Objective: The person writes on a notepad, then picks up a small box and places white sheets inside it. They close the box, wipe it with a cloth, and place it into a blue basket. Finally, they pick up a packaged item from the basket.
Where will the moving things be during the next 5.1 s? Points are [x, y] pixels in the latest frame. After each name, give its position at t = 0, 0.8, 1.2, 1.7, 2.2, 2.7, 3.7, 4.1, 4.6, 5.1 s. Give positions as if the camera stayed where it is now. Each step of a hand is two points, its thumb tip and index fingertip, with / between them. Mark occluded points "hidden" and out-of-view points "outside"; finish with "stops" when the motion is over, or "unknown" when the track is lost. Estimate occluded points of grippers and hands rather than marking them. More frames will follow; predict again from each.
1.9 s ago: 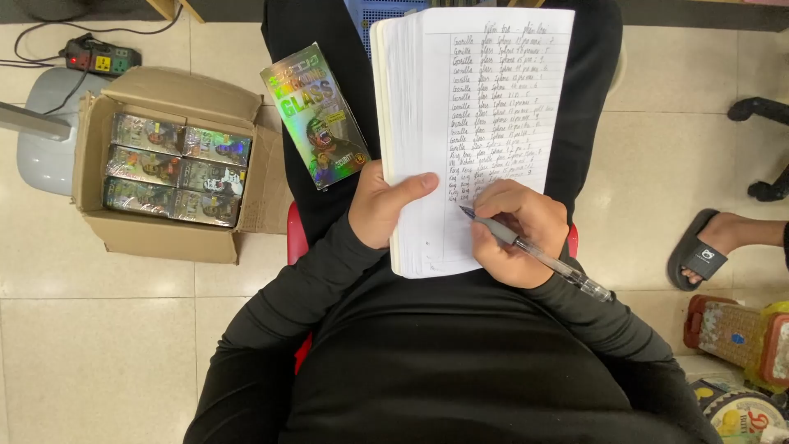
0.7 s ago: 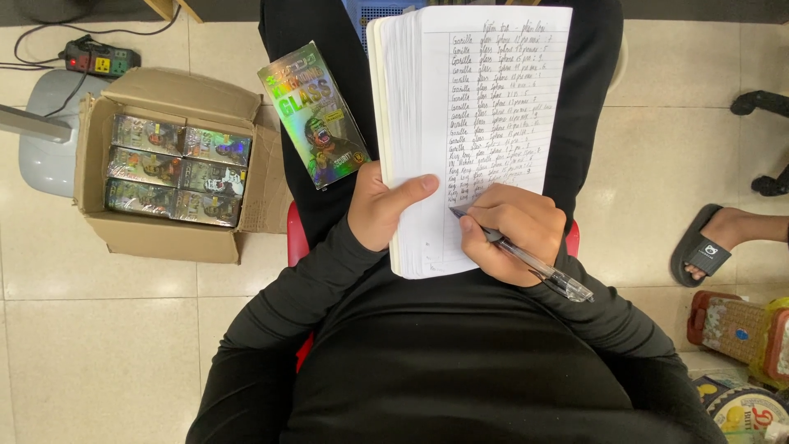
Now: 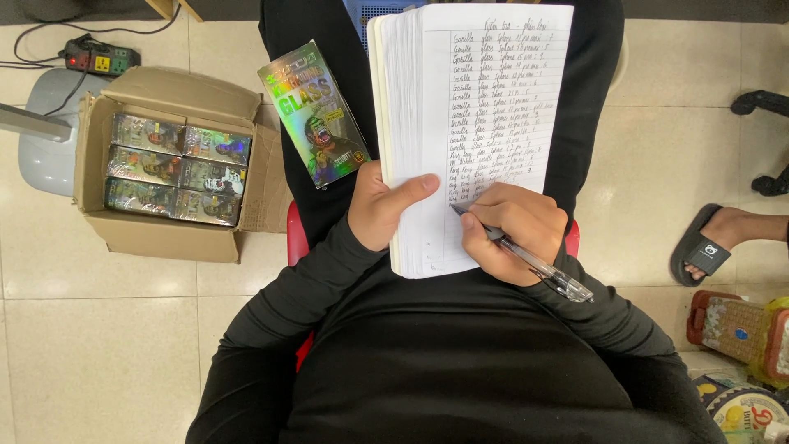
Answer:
clear pen with gray grip: [521, 254] [524, 257] [528, 256] [536, 248] [550, 243] [540, 254] [537, 251] [541, 250] [561, 237] [575, 237]
left hand: [444, 171]/[439, 173] [444, 173]/[439, 175] [443, 172]/[436, 176] [444, 171]/[432, 178] [440, 165]/[433, 169] [439, 167]/[433, 171] [439, 168]/[434, 169] [440, 167]/[434, 167] [438, 163]/[435, 161] [438, 158]/[434, 153]
right hand: [467, 210]/[470, 224] [470, 210]/[475, 230] [471, 206]/[478, 232] [473, 206]/[480, 222] [486, 207]/[492, 216] [476, 210]/[480, 226] [484, 203]/[488, 224] [485, 202]/[491, 222] [500, 195]/[505, 218] [502, 209]/[514, 211]

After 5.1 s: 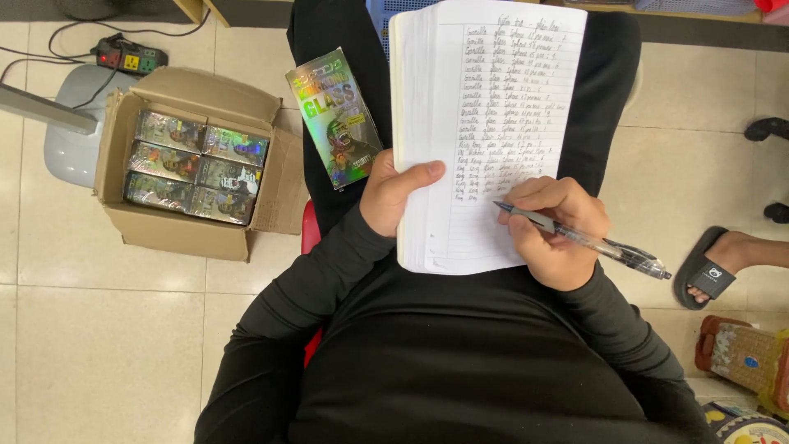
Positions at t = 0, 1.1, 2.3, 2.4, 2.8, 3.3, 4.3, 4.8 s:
white lined notebook: [482, 136] [468, 136] stops
clear pen with gray grip: [582, 239] [543, 253] [548, 253] [546, 252] [549, 251] [547, 255] [549, 249] [574, 239]
left hand: [451, 156]/[448, 152] [439, 164]/[442, 137] [433, 176]/[437, 139] [431, 178]/[437, 139] [431, 178]/[437, 140] [432, 176]/[438, 140] [429, 178]/[437, 136] [433, 174]/[442, 131]
right hand: [511, 210]/[522, 213] [491, 214]/[492, 223] [494, 208]/[497, 230] [494, 208]/[498, 230] [498, 203]/[497, 224] [499, 206]/[504, 235] [501, 203]/[503, 228] [522, 198]/[518, 211]

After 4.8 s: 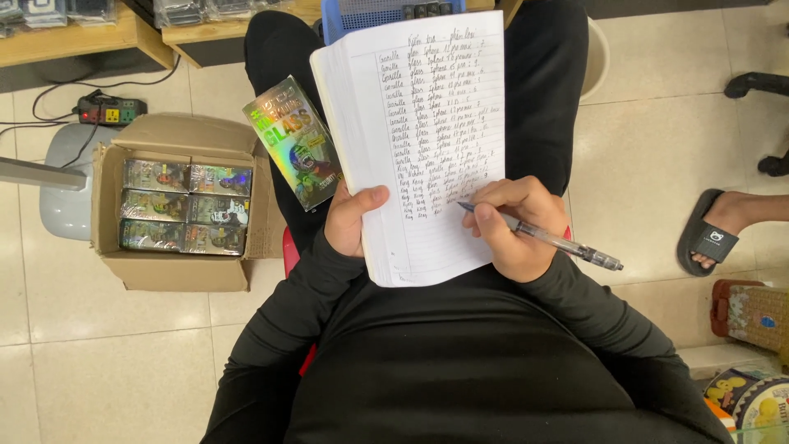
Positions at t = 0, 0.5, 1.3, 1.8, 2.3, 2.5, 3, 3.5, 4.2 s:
clear pen with gray grip: [539, 234] [547, 237] [529, 244] [520, 244] [518, 245] [533, 243] [520, 246] stops
right hand: [482, 201]/[481, 213] [488, 206]/[493, 212] [472, 211]/[475, 224] [466, 211]/[468, 222] [464, 211]/[465, 222] [476, 211]/[475, 217] [464, 211]/[466, 224] stops

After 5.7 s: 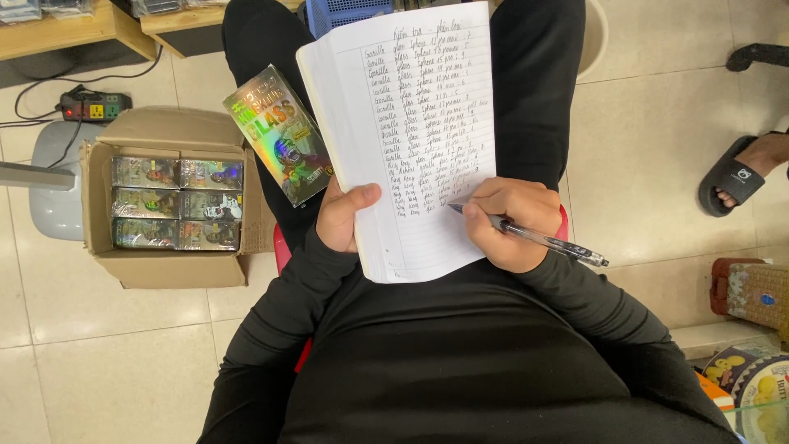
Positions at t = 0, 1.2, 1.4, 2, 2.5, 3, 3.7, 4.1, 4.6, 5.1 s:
clear pen with gray grip: [529, 234] [524, 235] [525, 234] [526, 235] [535, 228] [531, 232] [545, 227] [564, 225] [552, 235] [529, 236]
right hand: [466, 199]/[483, 224] [465, 195]/[480, 224] [467, 192]/[478, 222] [466, 194]/[478, 223] [476, 185]/[485, 215] [470, 192]/[484, 220] [486, 189]/[491, 215] [495, 197]/[504, 199] [487, 200]/[489, 211] [465, 199]/[471, 214]

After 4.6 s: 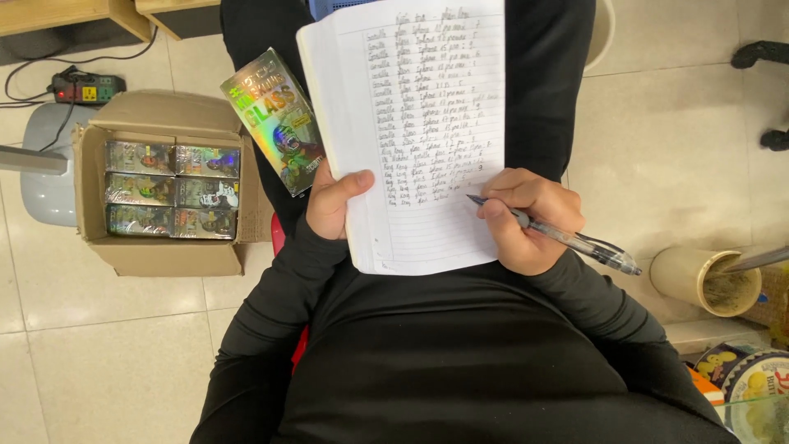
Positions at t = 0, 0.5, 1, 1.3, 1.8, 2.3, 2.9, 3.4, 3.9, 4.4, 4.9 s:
clear pen with gray grip: [555, 233] [532, 233] [524, 231] [526, 235] [536, 240] [532, 236] [534, 236] [534, 238] [547, 235] stops
left hand: [380, 169]/[379, 138] [375, 175]/[373, 136] [373, 175]/[372, 130] [373, 179]/[375, 134] stops
right hand: [490, 196]/[491, 207] [468, 194]/[474, 210] [461, 192]/[468, 213] [468, 194]/[472, 212] [478, 197]/[479, 217] [476, 195]/[478, 215] [478, 194]/[482, 213] [477, 195]/[481, 219] [489, 191]/[492, 214] stops

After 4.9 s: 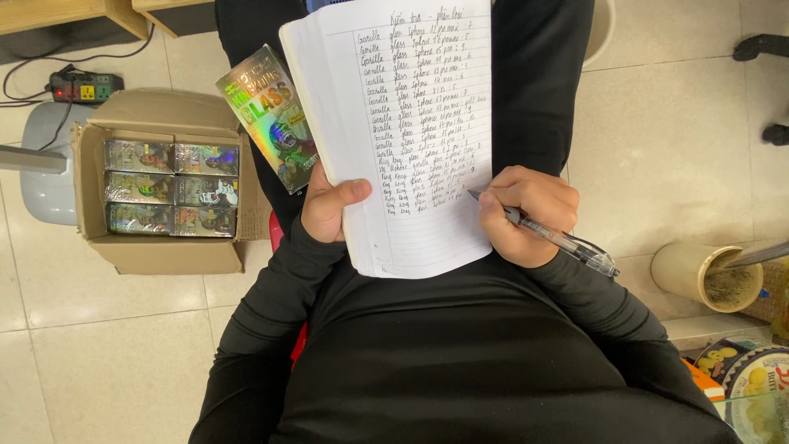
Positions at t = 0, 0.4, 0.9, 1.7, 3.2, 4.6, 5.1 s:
white lined notebook: [399, 136] [397, 136] [398, 137] [340, 85] outside outside outside
clear pen with gray grip: [544, 232] [538, 232] [540, 232] [430, 148] hidden outside outside
green holographic screen protector box: [268, 118] [268, 118] [268, 118] [268, 118] [268, 118] [278, 131] outside
left hand: [374, 182]/[373, 133] [374, 184]/[373, 133] [374, 184]/[375, 135] [348, 133]/[331, 100] outside [266, 140]/[231, 129] outside
right hand: [489, 185]/[493, 211] [483, 186]/[486, 209] [482, 188]/[488, 211] [425, 93]/[427, 120] outside outside outside

